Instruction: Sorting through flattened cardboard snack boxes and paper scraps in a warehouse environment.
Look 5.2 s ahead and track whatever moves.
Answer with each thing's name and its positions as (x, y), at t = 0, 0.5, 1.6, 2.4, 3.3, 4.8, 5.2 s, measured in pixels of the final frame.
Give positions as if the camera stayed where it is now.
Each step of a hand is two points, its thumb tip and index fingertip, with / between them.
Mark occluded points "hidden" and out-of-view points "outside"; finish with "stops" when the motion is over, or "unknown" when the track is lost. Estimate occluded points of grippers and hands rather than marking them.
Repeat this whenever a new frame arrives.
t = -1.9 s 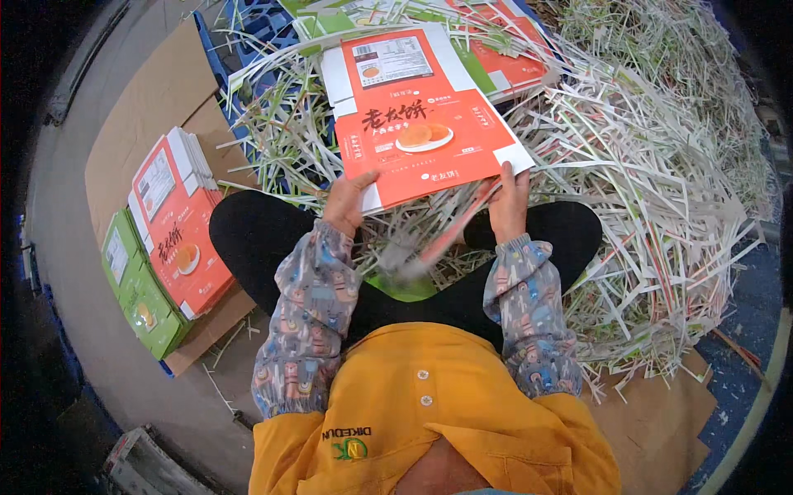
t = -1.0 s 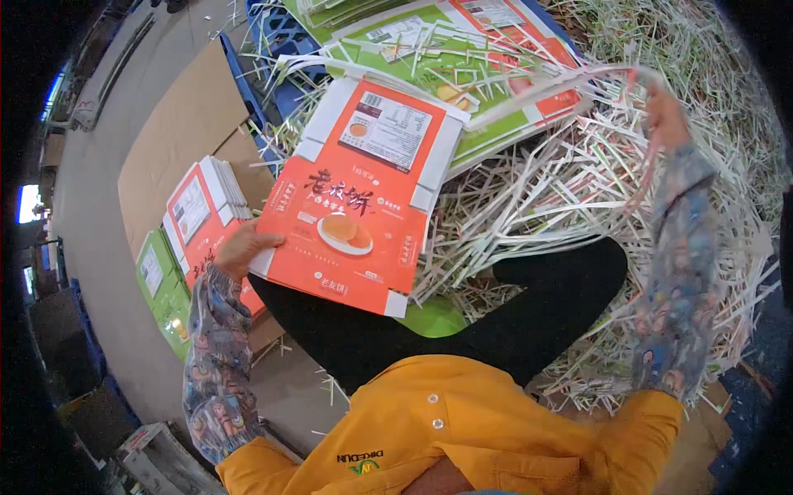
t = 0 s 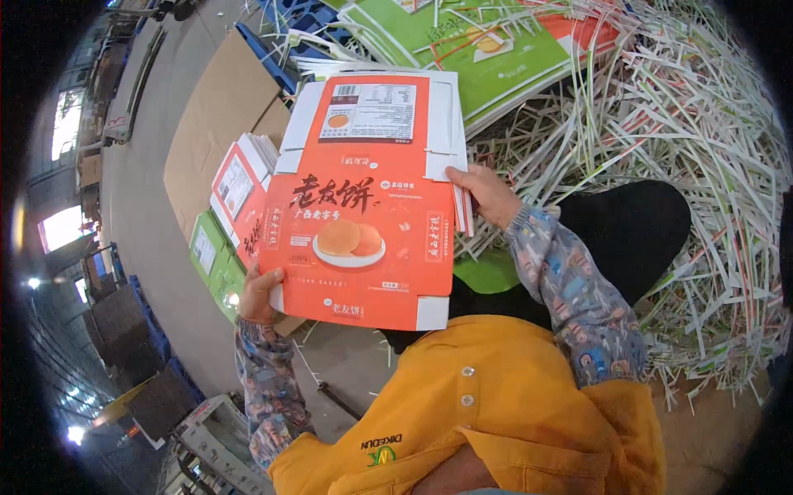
bundle of flat orange snack boxes: (359, 200) (374, 203) (338, 239) (360, 205) (268, 222) stops
white and orange edge offcuts: (462, 186) (478, 199) (538, 44) hidden hidden hidden hidden
bunch of white paper strips: hidden hidden hidden (460, 47) (460, 47) (468, 15) (716, 192)
left hand: (282, 270)/(281, 244) (309, 271)/(310, 252) (294, 276)/(298, 253) (318, 307)/(318, 289) (290, 279)/(284, 280) (312, 257)/(292, 257) (307, 156)/(289, 146)
right hand: (452, 167)/(441, 173) (463, 182)/(472, 190) outside (433, 118)/(430, 112) (313, 135)/(316, 129) (524, 61)/(528, 42) unknown

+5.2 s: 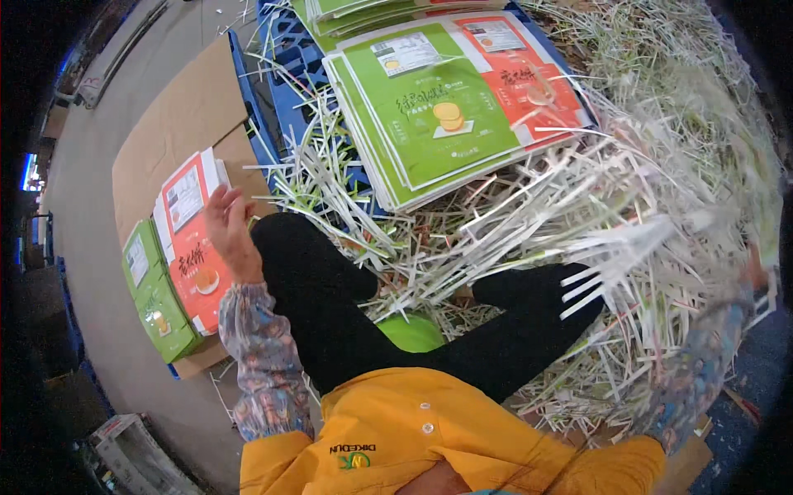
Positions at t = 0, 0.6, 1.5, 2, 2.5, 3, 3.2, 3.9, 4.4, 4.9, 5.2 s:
bundle of flat orange snack boxes: (520, 74) (520, 74) (505, 60) (505, 58) (506, 58) (504, 58) (508, 58) (501, 66) stops
left hand: (236, 199)/(224, 187) (387, 190)/(382, 178) (405, 192)/(400, 179) (403, 188)/(397, 180) (400, 174)/(399, 167) (402, 189)/(401, 181) (410, 176)/(412, 169) (393, 208)/(389, 198) (393, 204)/(390, 196) (380, 204)/(377, 197) (388, 200)/(383, 195)
right hand: (719, 262)/(725, 250) (617, 178)/(611, 170) (442, 173)/(436, 175) (442, 170)/(437, 166) (449, 155)/(443, 158) (442, 163)/(442, 162) (448, 162)/(446, 160) (445, 174)/(445, 172) (426, 189)/(426, 190) (440, 184)/(438, 190) (441, 184)/(436, 188)

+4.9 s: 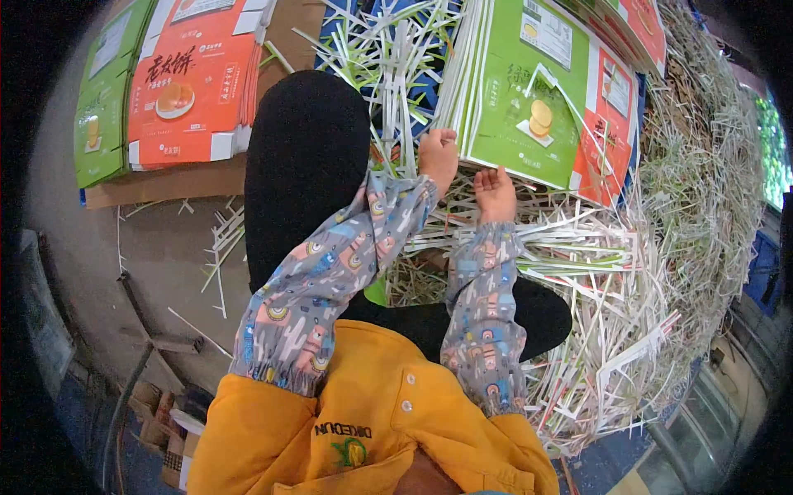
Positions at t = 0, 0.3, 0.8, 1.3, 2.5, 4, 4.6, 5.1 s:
bundle of flat green snack boxes: (535, 93) (536, 96) (539, 94) (542, 94) (470, 67) (484, 134) (473, 137) (492, 119)
bundle of flat orange snack boxes: (610, 126) (610, 130) (611, 129) (613, 131) (578, 130) (592, 146) (586, 137) (599, 155)
left hand: (450, 141)/(450, 132) (459, 144)/(456, 134) (472, 141)/(470, 137) (487, 128)/(455, 121) (367, 105)/(364, 94) (427, 189)/(424, 171) (408, 18)/(388, 9) (422, 124)/(412, 116)
right hand: (502, 167)/(496, 168) (506, 168)/(498, 167) (506, 164)/(498, 162) (520, 159)/(515, 158) (578, 201)/(581, 201) (461, 225)/(460, 211) (465, 230)/(458, 218) (475, 208)/(471, 195)

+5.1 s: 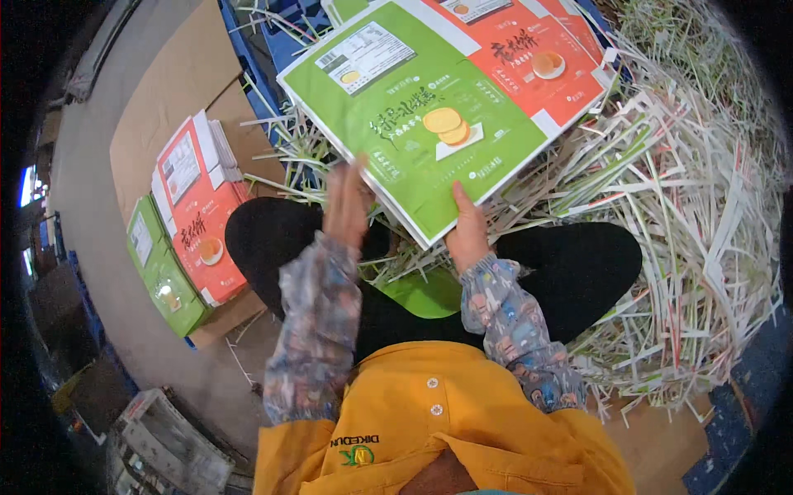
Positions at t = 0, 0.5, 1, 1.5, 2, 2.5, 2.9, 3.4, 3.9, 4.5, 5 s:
bundle of flat green snack boxes: (415, 105) (413, 112) (407, 100) (409, 105) (417, 113) (481, 104) (473, 116) (477, 115) (492, 112) (492, 118) (482, 132)
bundle of flat orange snack boxes: (527, 47) (529, 50) (526, 58) (519, 55) (522, 56) (549, 37) (546, 49) (547, 50) (553, 45) (553, 48) (541, 43)
white and green trim strips: (502, 183) (501, 178) (504, 200) hidden hidden hidden hidden hidden hidden hidden hidden
white and green edge offcuts: hidden hidden hidden (329, 152) (341, 163) (384, 183) (389, 158) (377, 162) (284, 146) hidden hidden
left hand: (365, 156)/(361, 154) (416, 196)/(414, 183) (388, 174)/(389, 163) (423, 194)/(419, 175) (421, 215)/(426, 211) (346, 213)/(348, 209) (400, 176)/(408, 176) (393, 172)/(391, 171) (282, 133)/(272, 135) (327, 102)/(324, 104) (253, 77)/(237, 77)
right hand: (459, 185)/(456, 175) (490, 173)/(474, 170) (506, 189)/(500, 206) (493, 180)/(479, 179) (494, 158)/(490, 150) (587, 134)/(573, 124) (563, 158)/(554, 151) (573, 159)/(559, 154) (600, 158)/(583, 150) (588, 170)/(574, 164) (584, 173)/(566, 169)

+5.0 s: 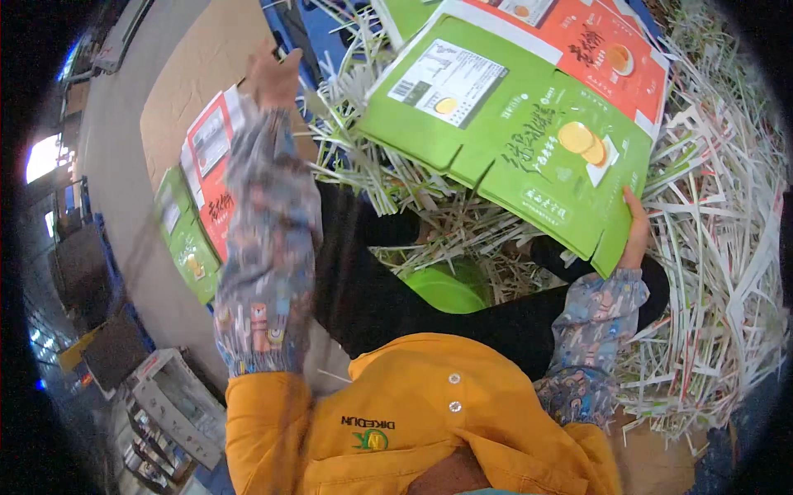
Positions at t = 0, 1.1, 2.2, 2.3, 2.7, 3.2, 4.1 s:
bundle of flat green snack boxes: (527, 130) (404, 122) (364, 126) (361, 122) (212, 201) (326, 102) (469, 93)
bundle of flat orange snack boxes: (595, 43) (546, 65) (545, 79) (545, 79) (545, 79) (543, 81) (531, 86)
left hand: (288, 53)/(271, 52) (368, 183)/(370, 172) (289, 197)/(295, 171) (266, 198)/(274, 172) (163, 285)/(166, 260) (299, 135)/(310, 107) (403, 108)/(363, 82)
right hand: (626, 188)/(609, 180) (569, 132)/(566, 126) (462, 73)/(461, 43) (452, 69)/(451, 42) (454, 62)/(458, 39) (588, 112)/(583, 108) (566, 60)/(567, 26)

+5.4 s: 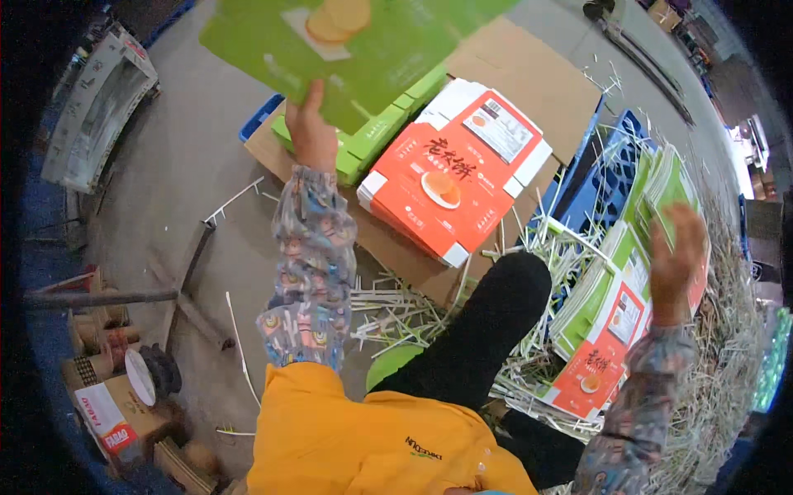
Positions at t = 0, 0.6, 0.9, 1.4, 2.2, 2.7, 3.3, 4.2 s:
bundle of flat green snack boxes: (353, 19) (341, 89) (372, 94) (464, 156) stops
bundle of flat orange snack boxes: (605, 356) (605, 356) (602, 356) (590, 351) (581, 350) (590, 355) (606, 365) (595, 342)
left hand: (331, 83)/(324, 75) (302, 133)/(303, 132) (324, 129)/(298, 129) (586, 281)/(588, 270) (552, 344)/(552, 338) (566, 357)/(566, 351) (580, 354)/(580, 350) (577, 346)/(576, 340)
right hand: (668, 225)/(679, 210) (589, 343)/(593, 340) (575, 392)/(574, 393) (555, 398)/(553, 396) (580, 432)/(573, 426) (581, 425)/(578, 417) (587, 434)/(578, 428) (601, 422)/(593, 417)

